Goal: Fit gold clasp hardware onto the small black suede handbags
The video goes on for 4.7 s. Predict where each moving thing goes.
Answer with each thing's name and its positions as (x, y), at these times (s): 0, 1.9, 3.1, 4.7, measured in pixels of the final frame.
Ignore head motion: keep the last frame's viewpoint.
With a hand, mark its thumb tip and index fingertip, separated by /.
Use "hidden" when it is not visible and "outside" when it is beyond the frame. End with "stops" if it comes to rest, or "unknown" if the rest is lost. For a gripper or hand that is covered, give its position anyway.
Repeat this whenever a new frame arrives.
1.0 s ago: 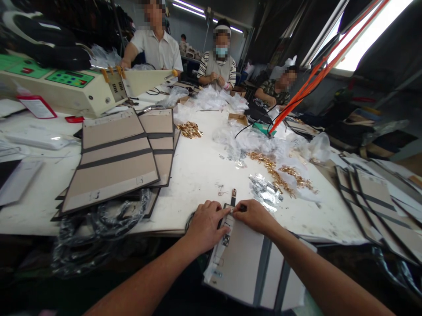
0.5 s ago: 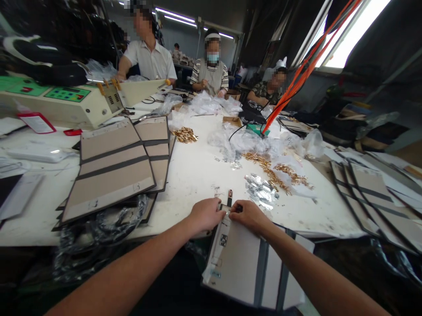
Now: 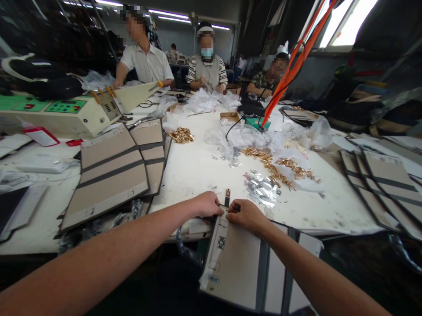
beige handbag panel with black strips: (257, 268) (253, 264) (271, 230) (415, 175)
small hand tool with wrapped handle: (235, 209) (214, 192) hidden hidden
left hand: (222, 214)/(218, 215) (226, 209)/(221, 213) (252, 206)/(247, 212) unknown
right hand: (230, 216)/(230, 215) (205, 190)/(212, 203) (272, 225)/(267, 208) outside

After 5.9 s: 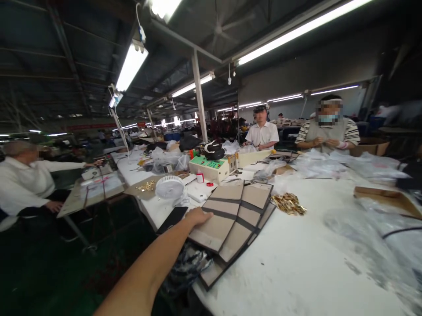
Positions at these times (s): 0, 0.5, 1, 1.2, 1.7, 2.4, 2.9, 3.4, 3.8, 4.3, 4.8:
beige handbag panel with black strips: (219, 213) (224, 212) (227, 306) outside outside outside outside outside outside outside outside
left hand: (209, 212)/(204, 210) (216, 187)/(215, 187) (191, 283)/(219, 253) outside outside outside outside outside outside outside outside

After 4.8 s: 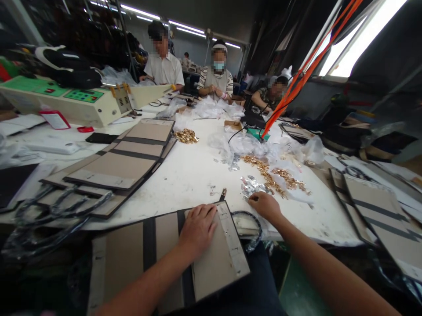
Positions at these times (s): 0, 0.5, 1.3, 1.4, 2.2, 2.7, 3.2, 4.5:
beige handbag panel with black strips: (168, 262) (167, 263) (167, 241) (167, 238) (169, 258) (169, 261) (168, 263) (175, 272)
small hand tool with wrapped handle: (254, 198) (234, 204) (225, 208) (227, 208) (240, 214) (233, 227) (240, 217) (229, 192)
small silver backing plate: hidden hidden hidden hidden (229, 223) (225, 232) (230, 235) (230, 235)
left hand: (214, 223)/(219, 209) (215, 224)/(218, 210) (215, 213)/(219, 209) (214, 212)/(219, 209) (224, 223)/(220, 211) (222, 223)/(220, 212) (218, 216)/(220, 212) (218, 206)/(208, 212)
right hand: (250, 201)/(249, 201) (231, 208)/(228, 210) (223, 205)/(220, 205) (229, 192)/(227, 191) (233, 218)/(231, 220) (229, 230)/(225, 233) (230, 216)/(229, 217) (225, 182)/(227, 198)

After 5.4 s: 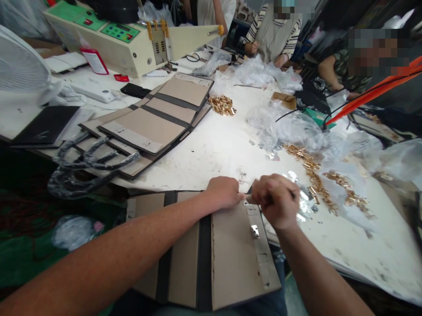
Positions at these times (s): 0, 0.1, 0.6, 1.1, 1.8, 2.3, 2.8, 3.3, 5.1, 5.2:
beige handbag panel with black strips: (188, 253) (189, 258) (190, 252) (188, 249) (189, 249) (188, 245) (187, 243) (187, 245) hidden hidden
small hand tool with wrapped handle: (267, 197) (262, 199) (273, 199) (277, 202) (294, 244) (285, 234) (278, 239) (285, 239) hidden hidden
left hand: (245, 197)/(233, 200) (245, 197)/(233, 201) (247, 197)/(235, 199) outside/(263, 263) (251, 306)/(263, 248) (250, 304)/(261, 247) (243, 301)/(259, 246) (244, 305)/(258, 247) unknown
right hand: (263, 184)/(265, 204) (265, 184)/(268, 203) (271, 188)/(272, 203) (270, 190)/(271, 207) (302, 224)/(298, 240) (308, 216)/(303, 229) (272, 225)/(274, 245) (270, 228)/(276, 249) unknown

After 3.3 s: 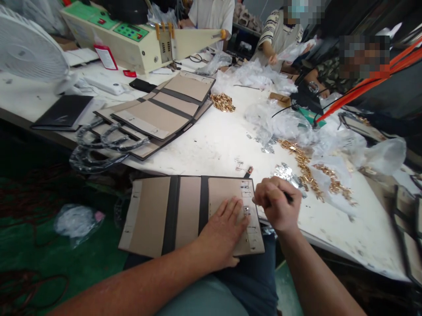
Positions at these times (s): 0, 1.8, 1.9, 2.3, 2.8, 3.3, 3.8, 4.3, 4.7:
beige handbag panel with black strips: (189, 215) hidden hidden hidden hidden (278, 242) (282, 230) (283, 226) (279, 229)
small hand tool with wrapped handle: (272, 197) hidden hidden hidden hidden hidden (270, 197) (253, 192) (238, 183)

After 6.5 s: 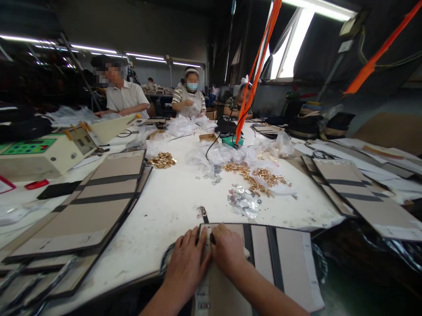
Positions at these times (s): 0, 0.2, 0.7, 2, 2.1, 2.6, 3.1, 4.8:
beige handbag panel with black strips: (260, 270) (258, 271) (251, 264) (247, 282) (248, 283) (250, 284) (247, 278) (229, 276)
small hand tool with wrapped handle: (214, 238) (216, 233) (240, 200) (229, 259) (228, 262) (230, 260) (242, 252) (204, 224)
small silver backing plate: hidden hidden hidden (207, 240) (207, 240) (207, 243) (221, 239) (208, 238)
left hand: (207, 250)/(206, 229) (206, 252)/(207, 230) (208, 254)/(206, 228) (211, 258)/(206, 231) (211, 258)/(206, 231) (203, 237)/(203, 230) (205, 237)/(202, 236) (205, 237)/(200, 236)
right hand: (214, 242)/(212, 238) (215, 235)/(215, 234) (238, 204)/(237, 200) (210, 236)/(212, 237) (210, 236)/(212, 237) (211, 238)/(213, 235) (223, 229)/(227, 225) (202, 209)/(206, 227)

